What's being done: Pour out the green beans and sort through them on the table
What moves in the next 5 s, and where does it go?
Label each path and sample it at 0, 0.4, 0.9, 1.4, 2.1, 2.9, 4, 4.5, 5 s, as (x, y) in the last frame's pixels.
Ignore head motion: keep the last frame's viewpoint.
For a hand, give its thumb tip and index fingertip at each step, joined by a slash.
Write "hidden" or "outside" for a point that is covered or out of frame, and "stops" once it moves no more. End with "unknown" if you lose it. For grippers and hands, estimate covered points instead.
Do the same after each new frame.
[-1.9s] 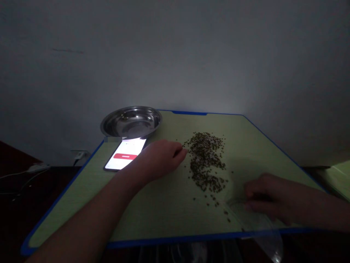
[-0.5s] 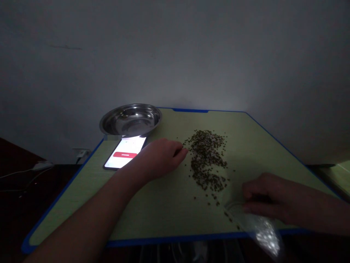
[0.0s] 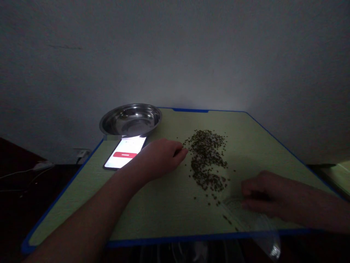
clear plastic protractor: (252, 223) (245, 221) (237, 218) (224, 213) (225, 221) (221, 211) (221, 146) (208, 118) (181, 133)
pile of green beans: (207, 159) (207, 159) (207, 159) (206, 157) (206, 157) (203, 156) (208, 146) (204, 144) (204, 144)
left hand: (188, 152)/(174, 162) (188, 151)/(174, 162) (188, 151)/(174, 162) (187, 152)/(175, 162) (187, 152)/(175, 163) (186, 153)/(175, 163) (179, 150)/(169, 161) (175, 145)/(166, 156) (173, 141)/(164, 153)
right hand: (240, 204)/(255, 212) (235, 206)/(248, 211) (227, 201)/(244, 207) (215, 199)/(227, 202) (211, 207)/(221, 211) (209, 199)/(218, 206) (216, 135)/(222, 141) (204, 116)/(205, 118) (179, 126)/(179, 129)

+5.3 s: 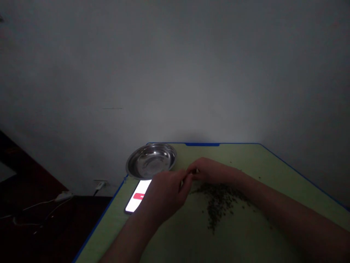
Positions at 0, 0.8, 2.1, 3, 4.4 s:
clear plastic protractor: (197, 184) (227, 214) (238, 228) (239, 228) (212, 261)
pile of green beans: (221, 200) (226, 206) (228, 194) (226, 193) (231, 196)
left hand: (189, 178)/(183, 190) (194, 182)/(184, 193) (197, 185)/(187, 196) stops
right hand: (190, 179)/(186, 180) (223, 204)/(220, 207) (231, 219)/(228, 225) (230, 214)/(228, 219) (207, 251)/(203, 254)

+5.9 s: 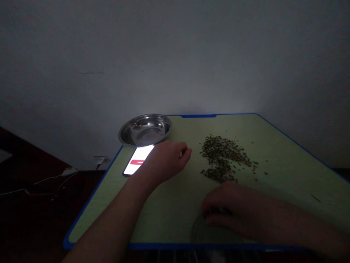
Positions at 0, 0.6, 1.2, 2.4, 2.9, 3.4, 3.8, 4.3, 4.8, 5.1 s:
clear plastic protractor: (214, 229) (282, 160) (252, 166) (232, 142) (226, 151) (231, 159) (226, 170) (181, 135) (179, 147) (178, 165)
pile of green beans: (223, 157) (223, 157) (224, 155) (217, 158) (219, 159) (219, 158) (216, 160) (218, 166) stops
left hand: (191, 151)/(181, 161) (190, 153)/(180, 162) (189, 153)/(180, 163) (186, 154)/(180, 163) (187, 155)/(180, 164) (171, 155)/(188, 144) (160, 137)/(171, 139) (146, 133)/(156, 135) (147, 133)/(156, 138) (151, 135)/(160, 142)
right hand: (208, 221)/(204, 223) (287, 149)/(283, 154) (251, 156)/(251, 158) (227, 137)/(228, 141) (221, 143)/(219, 145) (224, 149)/(227, 154) (225, 164)/(229, 171) (184, 133)/(181, 135) (177, 143)/(173, 145) (174, 158)/(170, 159)

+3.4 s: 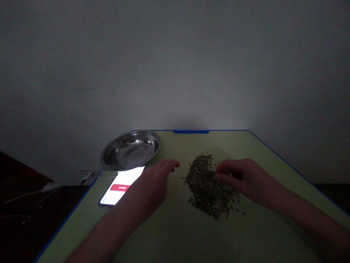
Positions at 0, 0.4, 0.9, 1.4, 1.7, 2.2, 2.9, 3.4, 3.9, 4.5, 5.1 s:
clear plastic protractor: (223, 187) (217, 201) (171, 156) (169, 168) (166, 191) (169, 219) (187, 238) (203, 203) (208, 209) (241, 220) (252, 222)
pile of green beans: (209, 187) (207, 188) (208, 195) (208, 195) (208, 195) (208, 195) (208, 195) (205, 187) (202, 184) (207, 187) (208, 186)
left hand: (157, 181)/(178, 166) (143, 165)/(156, 166) (127, 161)/(138, 163) (129, 160)/(139, 165) (133, 162)/(143, 170) (136, 169)/(145, 175) (156, 181)/(156, 188) (167, 174)/(169, 180) (165, 172)/(159, 185) (171, 170)/(165, 190) (173, 170)/(166, 192)
right hand: (215, 175)/(218, 180) (216, 194)/(221, 201) (174, 154)/(171, 156) (167, 164)/(163, 166) (162, 183)/(158, 184) (171, 207)/(164, 209) (184, 227)/(178, 233) (203, 194)/(199, 197) (207, 200)/(206, 205) (232, 210)/(228, 213) (243, 211)/(239, 213)

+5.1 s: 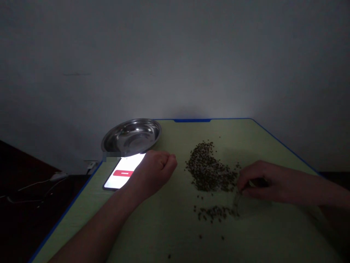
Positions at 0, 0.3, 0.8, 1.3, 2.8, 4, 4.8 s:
clear plastic protractor: (250, 203) (236, 207) (223, 202) (225, 202) (220, 209) (209, 205) (211, 252)
left hand: (174, 156)/(167, 177) (175, 157)/(168, 178) (177, 157)/(169, 179) (178, 159)/(167, 180) (180, 161)/(165, 179) (181, 161)/(169, 182) (183, 162)/(170, 184)
right hand: (242, 193)/(239, 196) (227, 195)/(224, 198) (216, 191)/(214, 195) (219, 193)/(217, 196) (214, 198)/(210, 199) (205, 193)/(201, 194) (204, 236)/(201, 239)

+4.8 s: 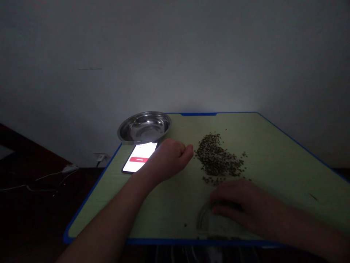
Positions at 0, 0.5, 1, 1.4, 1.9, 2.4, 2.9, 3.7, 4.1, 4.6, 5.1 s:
clear plastic protractor: (220, 222) (220, 225) (219, 225) (218, 227) (196, 201) (201, 222) (245, 185) (230, 223) (266, 178) (213, 174) (222, 145)
pile of green beans: (218, 159) (218, 159) (218, 159) (218, 159) (218, 159) (218, 159) (216, 158) (218, 157) (218, 157) (212, 149) (217, 144)
right hand: (213, 209)/(210, 213) (212, 214)/(209, 220) (212, 217)/(210, 220) (211, 217)/(210, 222) (196, 196)/(194, 198) (197, 212)/(193, 215) (236, 174)/(237, 181) (225, 213)/(225, 216) (264, 169)/(263, 176) (213, 167)/(212, 169) (217, 136)/(217, 139)

